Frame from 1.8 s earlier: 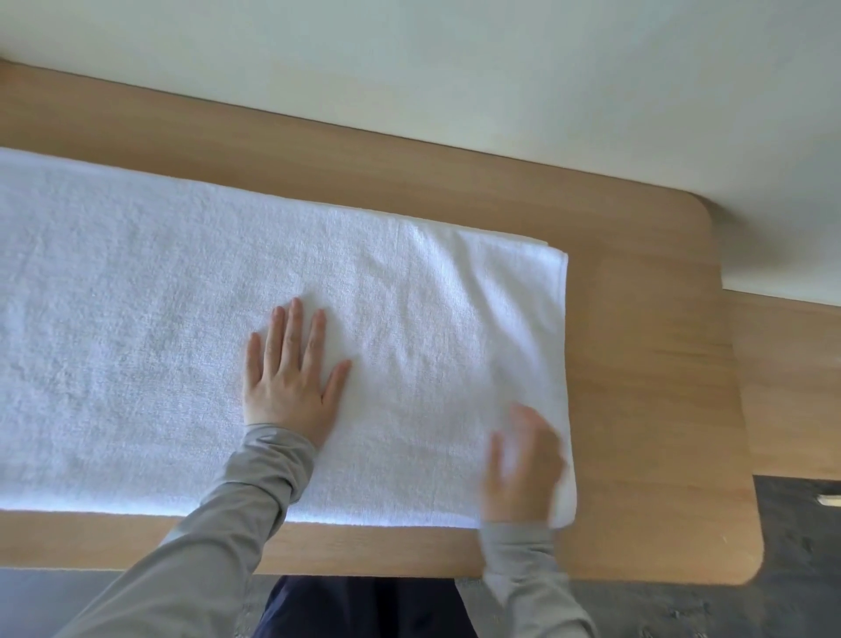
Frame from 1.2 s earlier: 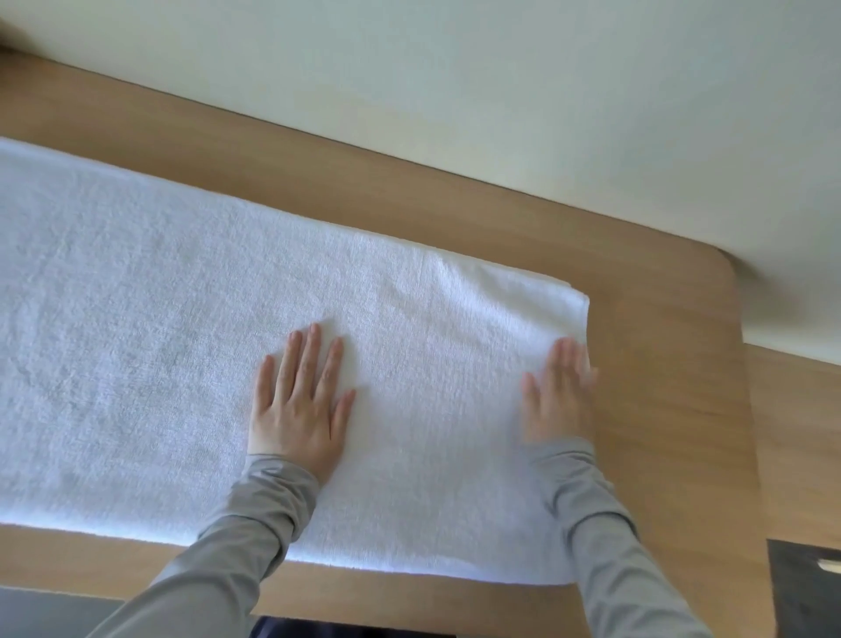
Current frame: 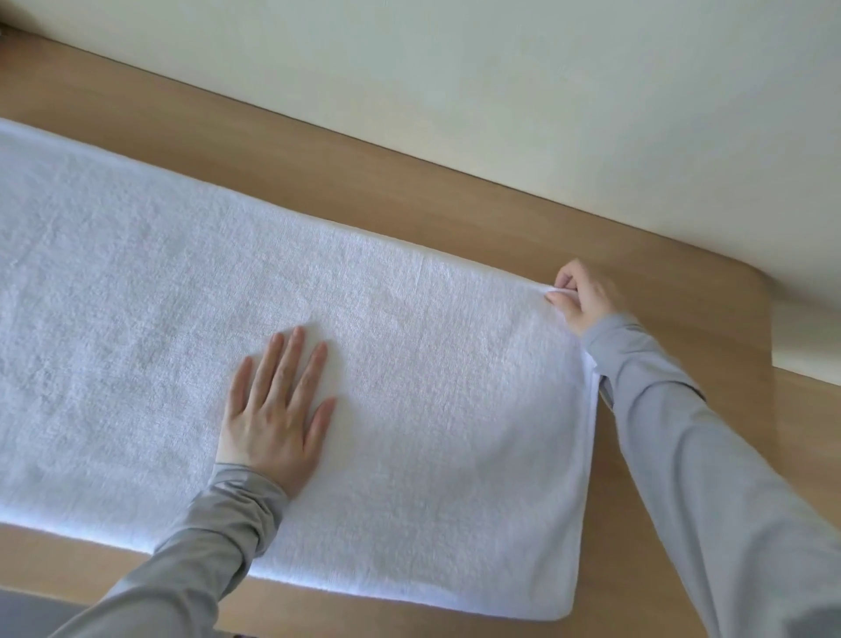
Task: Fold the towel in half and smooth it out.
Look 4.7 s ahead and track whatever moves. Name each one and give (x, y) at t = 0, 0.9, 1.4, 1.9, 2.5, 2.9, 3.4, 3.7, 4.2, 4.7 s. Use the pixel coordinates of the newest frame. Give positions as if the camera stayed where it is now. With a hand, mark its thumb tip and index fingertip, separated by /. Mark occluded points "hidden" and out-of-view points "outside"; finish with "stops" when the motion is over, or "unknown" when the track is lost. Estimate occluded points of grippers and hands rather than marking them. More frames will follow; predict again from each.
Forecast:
white terry towel with embossed letters: (250, 375) (228, 357) (228, 357) (228, 357) (279, 392) (301, 399) (175, 431) (60, 390) (41, 339) (40, 315)
left hand: (327, 395)/(316, 344) (326, 396)/(314, 341) (327, 396)/(314, 342) (319, 394)/(295, 343) (437, 544)/(404, 570) (488, 556)/(431, 592) outside outside outside outside
right hand: (557, 291)/(561, 287) (413, 524)/(431, 462) (446, 489)/(468, 429) (542, 328)/(544, 288) (537, 306)/(541, 281) (550, 298)/(551, 272) (446, 37)/(428, 26) outside outside outside

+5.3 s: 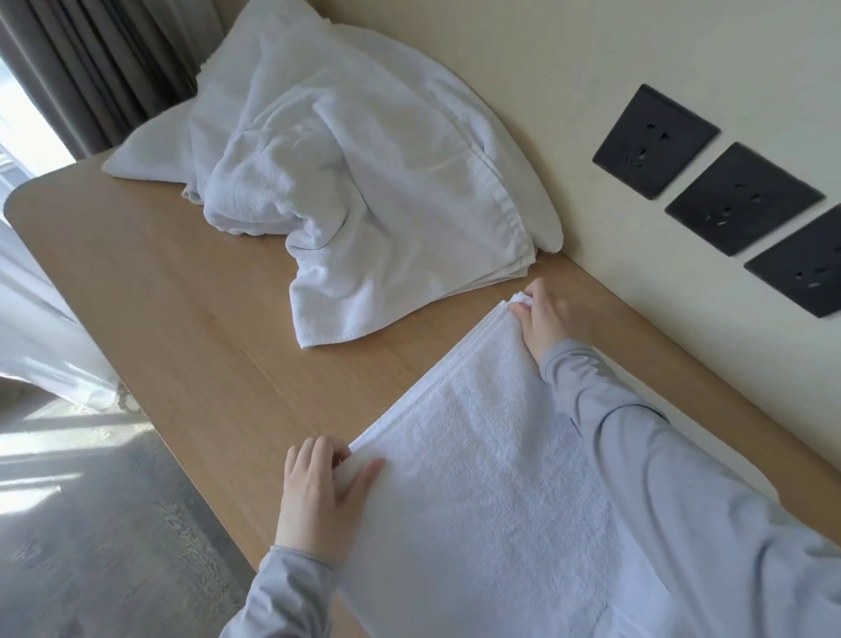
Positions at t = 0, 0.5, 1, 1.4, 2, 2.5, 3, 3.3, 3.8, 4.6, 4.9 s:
white terry towel with embossed letters: (519, 493) (516, 503) (530, 509) (530, 509) (530, 509) (530, 509) (531, 527) (537, 528) outside outside outside
left hand: (384, 450)/(349, 470) (339, 451)/(333, 464) (409, 481)/(404, 446) (436, 522)/(408, 457) (436, 518)/(398, 444) outside/(516, 610) outside (423, 605)/(428, 629) (614, 482)/(566, 486) outside/(642, 565) outside
right hand: (515, 303)/(528, 300) (424, 364)/(460, 361) (433, 417)/(411, 402) (539, 356)/(544, 315) (638, 487)/(642, 426) (696, 533)/(677, 469) (635, 384)/(634, 383) (613, 402)/(631, 387) outside outside outside

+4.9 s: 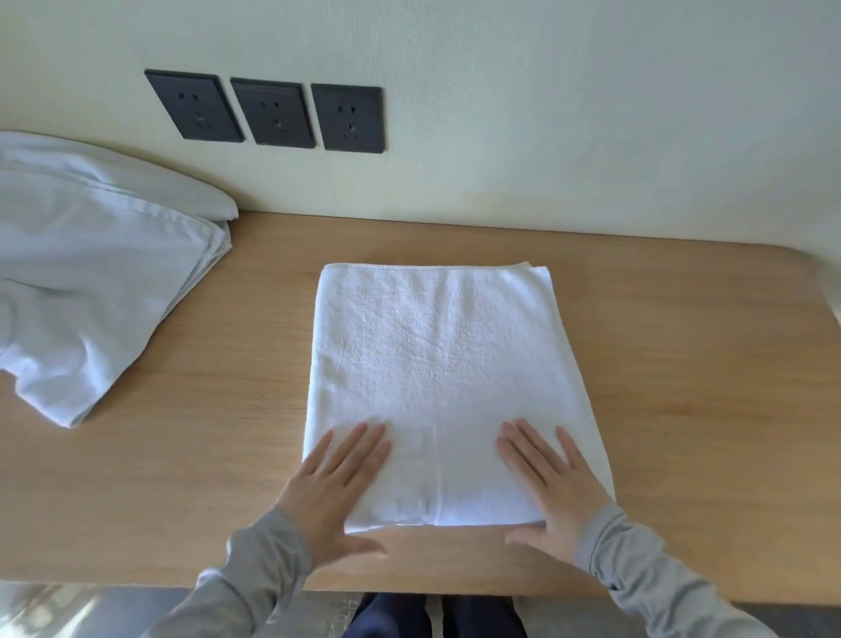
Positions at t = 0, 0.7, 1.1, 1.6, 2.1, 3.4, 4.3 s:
white terry towel with embossed letters: (447, 392) (451, 385) (447, 349) (449, 345) (442, 337) (438, 329) (438, 329)
left hand: (388, 552)/(375, 452) (311, 393)/(323, 367) (324, 283)/(322, 301) (324, 280)/(328, 307) (322, 269)/(324, 301) (406, 294)/(389, 252) (361, 302)/(336, 266)
right hand: (508, 548)/(506, 446) (546, 418)/(509, 393) (519, 312)/(515, 304) (537, 269)/(541, 271) (532, 274)/(537, 274) (486, 298)/(505, 264) (512, 309)/(527, 272)

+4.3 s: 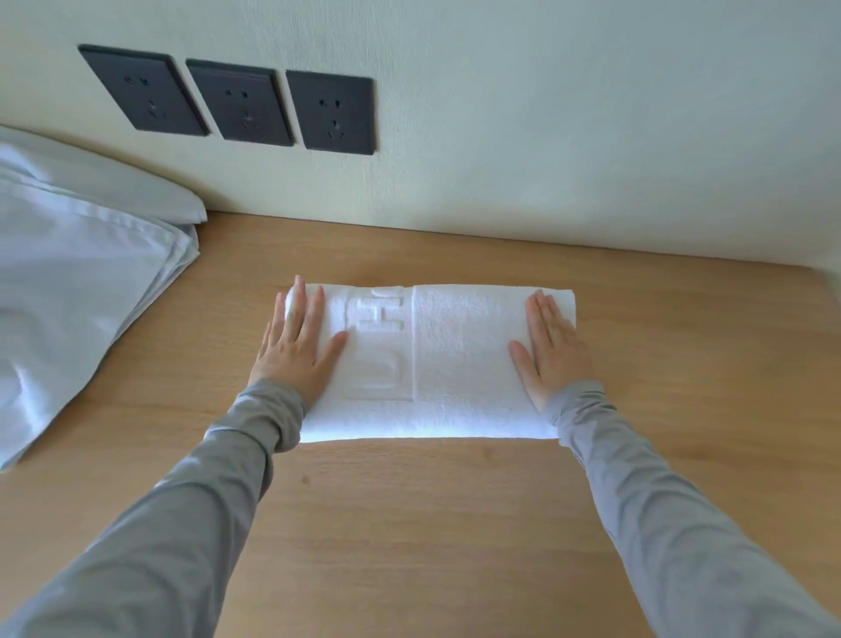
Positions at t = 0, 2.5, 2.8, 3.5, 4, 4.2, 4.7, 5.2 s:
white terry towel with embossed letters: (427, 362) (828, 274) (768, 321) (772, 292) (826, 290) stops
left hand: (344, 332)/(316, 286) (773, 280)/(735, 289) (728, 314)/(688, 336) (739, 292)/(700, 319) (798, 291)/(780, 243) (783, 292)/(776, 247) (789, 289)/(769, 250) (776, 286)/(759, 247)

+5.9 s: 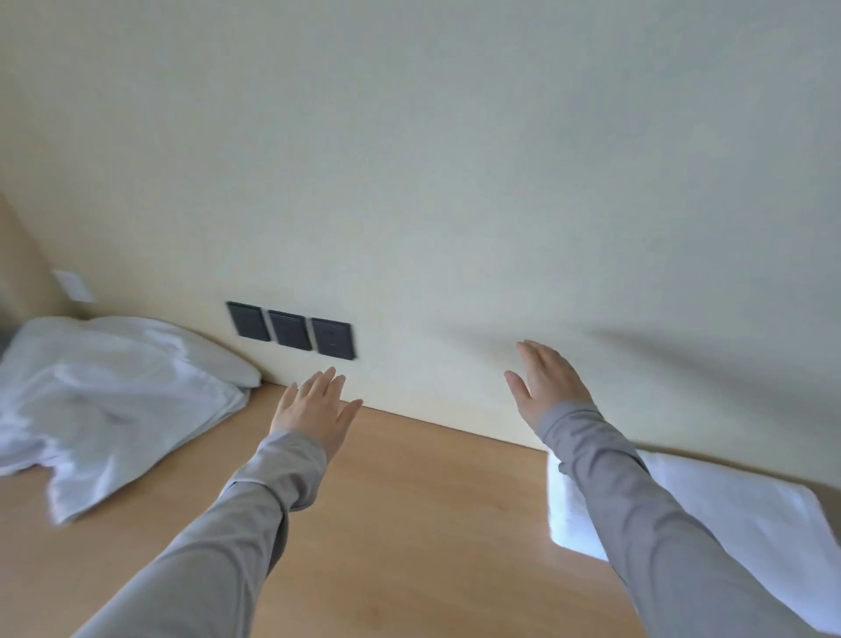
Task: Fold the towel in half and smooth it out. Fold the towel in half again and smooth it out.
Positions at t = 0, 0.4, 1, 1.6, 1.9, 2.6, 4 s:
white towel with embossed Hotel logo: (59, 414) (59, 414) (59, 414) (59, 414) (59, 414) (71, 411) (72, 441)
left hand: (356, 395)/(341, 367) outside outside outside outside outside/(12, 376) outside/(4, 312)
right hand: (510, 369)/(519, 341) (174, 333)/(195, 293) (21, 347)/(44, 313) (107, 346)/(128, 327) (117, 349)/(141, 331) (103, 351)/(139, 337) (190, 319)/(215, 312)

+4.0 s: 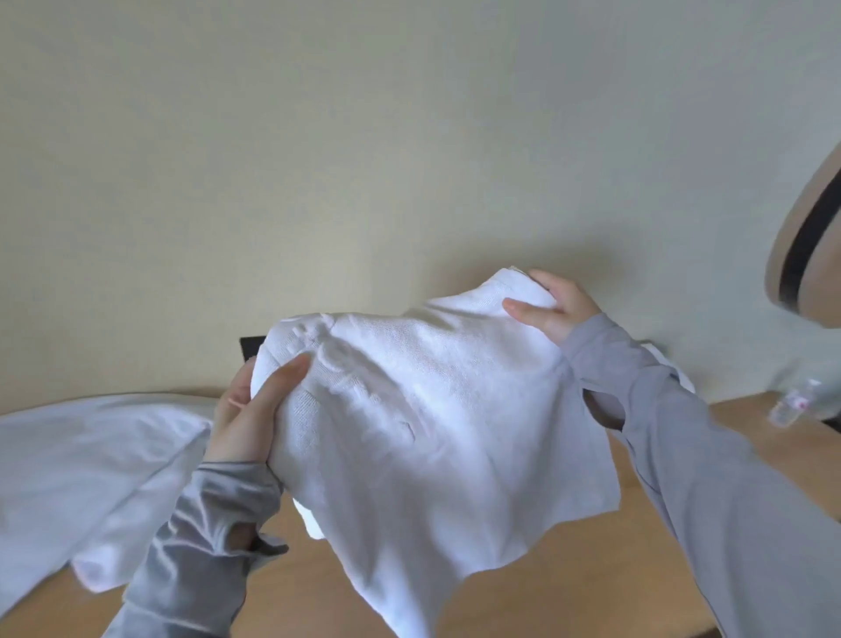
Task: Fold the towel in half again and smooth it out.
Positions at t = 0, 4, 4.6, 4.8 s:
white towel with embossed Hotel logo: (440, 428) (450, 527) (434, 507) (419, 502)
left hand: (310, 357)/(313, 346) (256, 596)/(223, 627) (270, 485)/(264, 480) (264, 474)/(270, 480)
right hand: (501, 301)/(504, 294) (492, 450)/(494, 420) (321, 483)/(315, 475) (286, 474)/(291, 457)

